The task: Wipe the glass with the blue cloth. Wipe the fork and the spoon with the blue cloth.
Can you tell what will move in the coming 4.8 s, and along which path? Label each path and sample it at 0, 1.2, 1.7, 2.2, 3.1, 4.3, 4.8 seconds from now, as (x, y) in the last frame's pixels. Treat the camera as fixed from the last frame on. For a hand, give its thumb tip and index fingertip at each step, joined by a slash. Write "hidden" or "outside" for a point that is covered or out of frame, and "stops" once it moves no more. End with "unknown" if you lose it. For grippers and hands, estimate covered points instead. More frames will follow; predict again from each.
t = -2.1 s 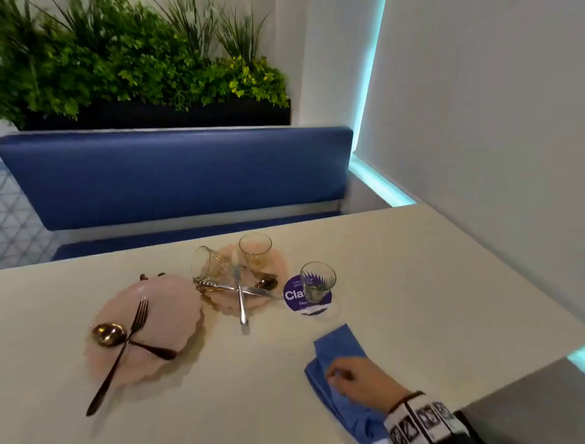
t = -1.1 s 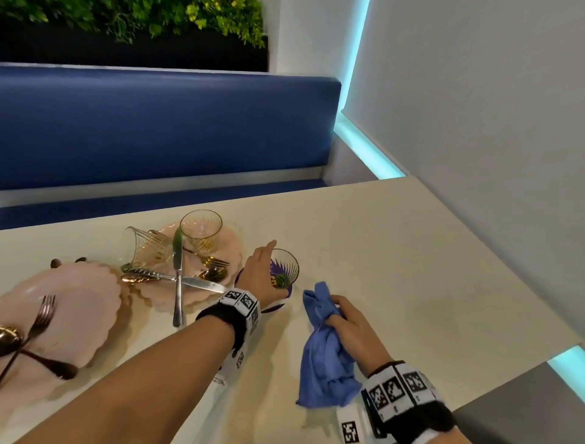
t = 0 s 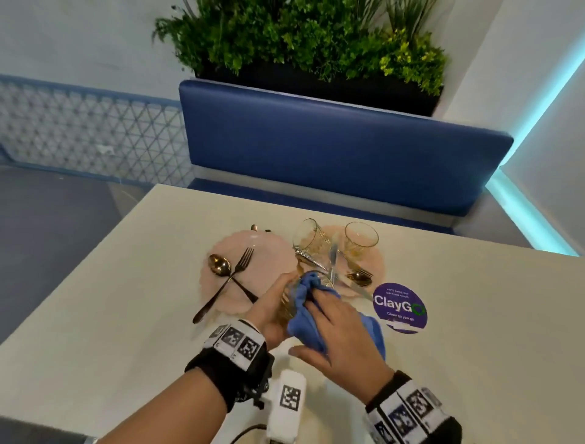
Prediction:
blue cloth: (311, 313) (293, 288) (303, 280) (297, 225) hidden hidden (281, 262)
clear ribbed glass: (294, 298) (277, 278) (272, 271) (274, 243) (160, 262) stops
copper fork: (225, 284) (225, 284) (225, 284) (225, 284) (225, 284) (231, 264) (259, 265)
left hand: (305, 275)/(324, 288) (287, 237)/(285, 273) (280, 243)/(298, 268) (304, 281)/(262, 204) (185, 270)/(143, 257) (226, 276)/(232, 281) (258, 269)/(260, 279)
right hand: (288, 339)/(299, 305) (276, 306)/(269, 292) (283, 257)/(277, 248) (341, 211)/(284, 207) unknown

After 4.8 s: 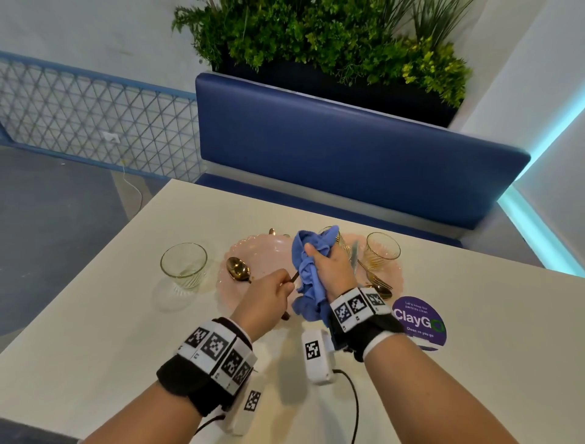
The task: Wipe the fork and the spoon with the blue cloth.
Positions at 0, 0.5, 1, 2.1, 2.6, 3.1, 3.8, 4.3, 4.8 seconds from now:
blue cloth: (311, 273) (326, 306) (320, 314) (393, 375) (375, 364) (347, 334) (282, 276) (303, 273) (328, 294)
copper fork: (294, 277) (320, 272) (357, 275) (306, 378) (292, 387) stops
copper spoon: (249, 278) (249, 278) (249, 278) (249, 278) (249, 278) (254, 286) (255, 283) (265, 296) (309, 312)
left hand: (289, 280)/(290, 290) (308, 285)/(309, 298) (317, 298)/(312, 317) (296, 375)/(301, 364) (271, 296)/(269, 313) (260, 295)/(264, 299) (259, 290)/(257, 306) (270, 300)/(270, 317) (299, 320)/(306, 338)
right hand: (301, 240)/(305, 249) (339, 251)/(334, 263) (326, 271)/(314, 278) (403, 321)/(397, 345) (379, 310)/(368, 333) (358, 281)/(337, 296) (279, 239)/(280, 246) (300, 238)/(303, 234) (333, 267)/(332, 261)

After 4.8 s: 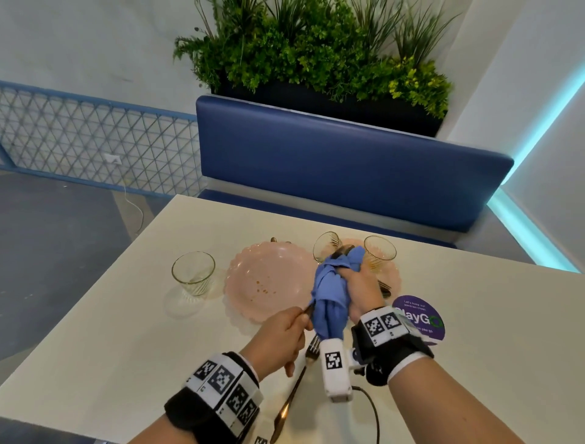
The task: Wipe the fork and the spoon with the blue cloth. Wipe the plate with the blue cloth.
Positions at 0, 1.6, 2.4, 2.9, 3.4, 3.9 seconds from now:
blue cloth: (331, 291) (405, 367) (385, 350) (344, 293) (306, 288) (342, 318)
copper spoon: (315, 298) (317, 372) (313, 393) stops
pink scalloped plate: (271, 282) (271, 282) (272, 280) (273, 278) (334, 290) (365, 290)
left hand: (306, 314)/(313, 329) (322, 374)/(324, 374) (262, 306)/(272, 326) (241, 299)/(241, 288) (279, 269)/(296, 279) (328, 255)/(321, 272)
right hand: (334, 266)/(332, 260) (407, 324)/(398, 326) (400, 320)/(393, 325) (347, 255)/(353, 254) (291, 296)/(291, 267) (326, 325)/(327, 289)

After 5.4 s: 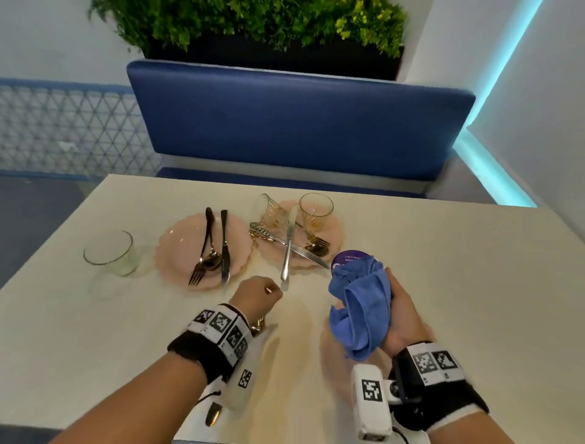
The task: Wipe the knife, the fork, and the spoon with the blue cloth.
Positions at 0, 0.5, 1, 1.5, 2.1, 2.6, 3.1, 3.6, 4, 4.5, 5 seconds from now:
blue cloth: (362, 307) (311, 294) (264, 283) (214, 275) (210, 257) (255, 255) (271, 304) (332, 308) (310, 285) (294, 268) (262, 273)
table knife: (225, 247) (225, 247) (208, 235) (168, 228) (126, 246) (206, 270) (248, 233) (246, 294) (266, 342) (239, 354) (239, 354)
left hand: (281, 291)/(279, 291) (214, 245)/(231, 232) (203, 234)/(205, 232) (180, 244)/(174, 253) (165, 271)/(150, 285) (221, 290)/(230, 291) (245, 257)/(256, 251) (254, 290)/(266, 295) (265, 347)/(268, 348) (223, 259)/(227, 260) (184, 260)/(188, 250)

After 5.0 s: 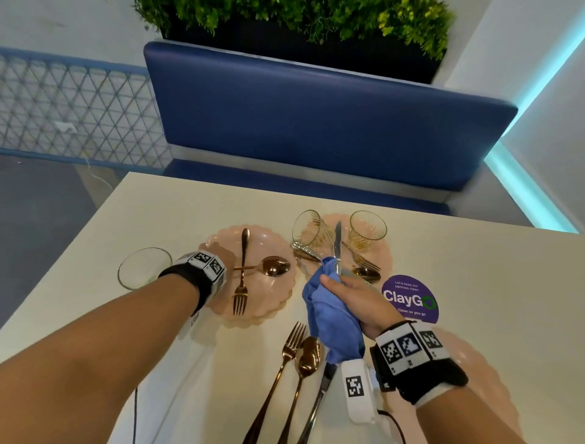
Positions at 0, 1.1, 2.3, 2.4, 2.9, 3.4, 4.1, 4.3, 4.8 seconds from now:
blue cloth: (331, 313) (268, 267) (300, 304) (317, 322) (330, 383) (360, 332) (333, 330) (330, 329) (266, 301)
copper spoon: (251, 267) (230, 278) (320, 265) (322, 283) (312, 307) (274, 383) (269, 380) stops
copper fork: (242, 272) (242, 272) (242, 272) (242, 272) (242, 272) (242, 272) (242, 272) (245, 270) (250, 244)
left hand: (226, 282)/(227, 269) (222, 290)/(228, 299) (299, 315)/(292, 306) (303, 318)/(293, 280) (305, 304)/(316, 303) (262, 373)/(267, 366) (245, 274)/(239, 243) (242, 278)/(235, 274) (255, 251)/(254, 260)
right hand: (321, 275)/(318, 284) (257, 226)/(265, 235) (301, 272)/(295, 269) (306, 290)/(303, 287) (307, 354)/(307, 351) (349, 301)/(344, 294) (318, 295)/(320, 287) (315, 297)/(319, 287) (242, 270)/(245, 277)

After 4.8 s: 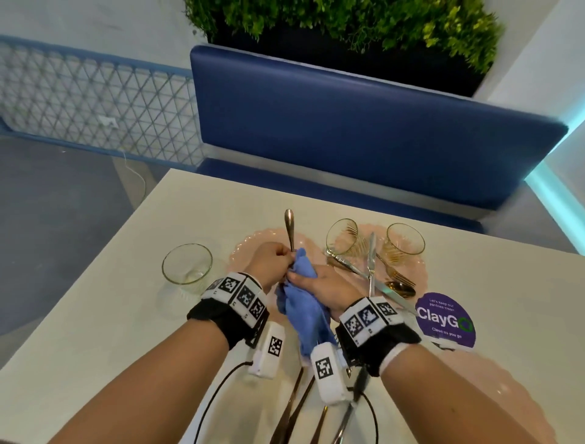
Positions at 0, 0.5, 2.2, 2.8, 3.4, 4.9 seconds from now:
blue cloth: (304, 307) (328, 328) (432, 281) (370, 324) (384, 395) (349, 270)
copper fork: (292, 249) (300, 260) (381, 312) (378, 286) (305, 317) (306, 391)
pink scalloped plate: (272, 261) (272, 261) (272, 261) (272, 261) (272, 261) (295, 270)
left hand: (294, 255)/(294, 264) (301, 226)/(301, 231) (350, 323)/(355, 343) (344, 314)/(342, 291) (298, 289)/(314, 298) (242, 263)/(254, 261)
right hand: (282, 274)/(284, 281) (308, 311)/(311, 304) (484, 252)/(453, 251) (361, 294)/(358, 288) (357, 370)/(359, 371) (348, 252)/(357, 230)

